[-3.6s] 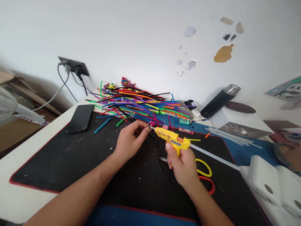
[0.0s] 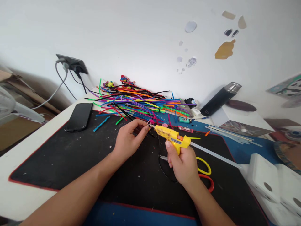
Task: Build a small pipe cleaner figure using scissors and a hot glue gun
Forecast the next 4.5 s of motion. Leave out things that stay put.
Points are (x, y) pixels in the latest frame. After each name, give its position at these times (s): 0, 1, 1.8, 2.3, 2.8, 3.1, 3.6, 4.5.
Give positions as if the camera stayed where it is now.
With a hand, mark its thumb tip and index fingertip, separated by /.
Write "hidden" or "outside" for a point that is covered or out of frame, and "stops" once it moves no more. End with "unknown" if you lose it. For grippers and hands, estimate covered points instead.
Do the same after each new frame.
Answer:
yellow hot glue gun: (174, 137) (174, 138) (174, 137) (174, 138) (175, 138) (176, 138) (183, 136) (175, 138)
right hand: (166, 141)/(165, 155) (166, 142)/(167, 158) (167, 141)/(169, 159) (167, 141)/(166, 156) (167, 141)/(168, 158) (168, 141)/(171, 161) (172, 138)/(172, 157) (167, 141)/(170, 160)

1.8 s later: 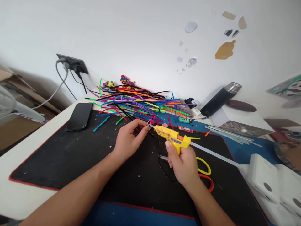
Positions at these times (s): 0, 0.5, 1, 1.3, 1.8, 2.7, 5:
yellow hot glue gun: (174, 137) (174, 138) (175, 138) (176, 138) (183, 136) (175, 138) hidden
right hand: (167, 141)/(169, 159) (167, 141)/(166, 156) (167, 141)/(168, 158) (168, 141)/(171, 161) (172, 138)/(172, 157) (167, 141)/(170, 160) unknown

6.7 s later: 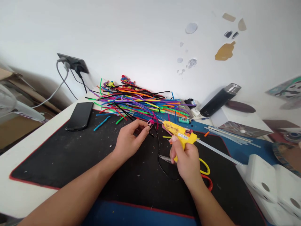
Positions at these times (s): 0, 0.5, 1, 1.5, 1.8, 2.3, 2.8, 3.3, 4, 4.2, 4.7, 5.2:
yellow hot glue gun: (182, 134) (185, 131) (175, 134) (173, 134) stops
small black pipe cleaner piece: (150, 127) (155, 131) (160, 140) (161, 141) (160, 141) (161, 141) (161, 140) (161, 142) stops
left hand: (149, 128)/(148, 130) (158, 132)/(151, 137) (163, 143)/(157, 144) (163, 142)/(158, 144) (163, 143)/(158, 145) (162, 141)/(157, 143) (163, 141)/(158, 141) (163, 143)/(159, 138) stops
right hand: (172, 136)/(170, 152) (178, 133)/(173, 139) (165, 137)/(165, 146) (163, 138)/(164, 146) (163, 138)/(164, 145) (162, 139)/(164, 148) (162, 139)/(166, 150) (163, 139)/(169, 154) stops

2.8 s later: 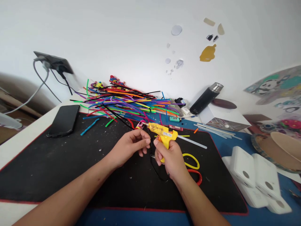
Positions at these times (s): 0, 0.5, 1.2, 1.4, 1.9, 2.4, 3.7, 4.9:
right hand: (153, 139)/(158, 149) (154, 139)/(160, 153) (153, 139)/(160, 152) (153, 139)/(159, 152) (153, 139)/(159, 152) (152, 139)/(159, 153) (150, 142)/(156, 155) (151, 140)/(153, 149)

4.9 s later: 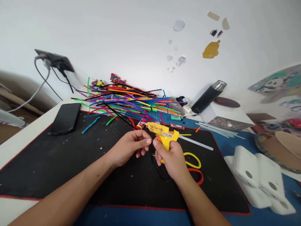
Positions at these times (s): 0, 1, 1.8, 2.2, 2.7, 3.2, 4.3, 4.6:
yellow hot glue gun: (165, 134) (194, 125) (168, 131) (167, 132) (166, 133) stops
small black pipe cleaner piece: (152, 141) (126, 114) (142, 128) (142, 127) (141, 127) (140, 126) (151, 138) (152, 140)
left hand: (154, 140)/(149, 144) (128, 112)/(124, 117) (144, 129)/(139, 132) (142, 127)/(137, 132) (141, 127)/(138, 131) (142, 127)/(137, 132) (153, 137)/(148, 140) (154, 139)/(150, 142)
right hand: (152, 139)/(154, 148) (192, 123)/(183, 129) (168, 131)/(160, 143) (165, 133)/(158, 144) (166, 133)/(158, 146) (165, 133)/(157, 147) (153, 139)/(154, 145) (152, 141)/(155, 147)

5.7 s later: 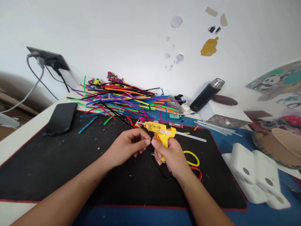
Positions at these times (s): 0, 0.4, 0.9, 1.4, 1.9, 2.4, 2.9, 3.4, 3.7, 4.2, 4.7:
yellow hot glue gun: (162, 132) (161, 132) (161, 132) (165, 129) (144, 150) (148, 152) stops
small black pipe cleaner piece: (151, 140) (151, 141) (151, 140) (138, 130) (133, 125) (139, 129) (147, 135) (150, 139) (150, 141) (149, 140) (148, 139)
left hand: (154, 142)/(148, 144) (153, 142)/(148, 145) (153, 142)/(148, 144) (137, 130)/(136, 132) (132, 126)/(131, 129) (141, 128)/(136, 132) (148, 136)/(143, 140) (149, 141)/(146, 143) (151, 142)/(147, 146) (151, 140)/(146, 143) (150, 137)/(144, 141)
right hand: (151, 138)/(154, 146) (151, 139)/(153, 144) (151, 138)/(156, 150) (161, 128)/(157, 135) (136, 147)/(135, 160) (157, 149)/(157, 156) (150, 133)/(151, 136) (153, 138)/(152, 141) (152, 139)/(152, 144) (151, 140)/(151, 144) (150, 143)/(151, 139)

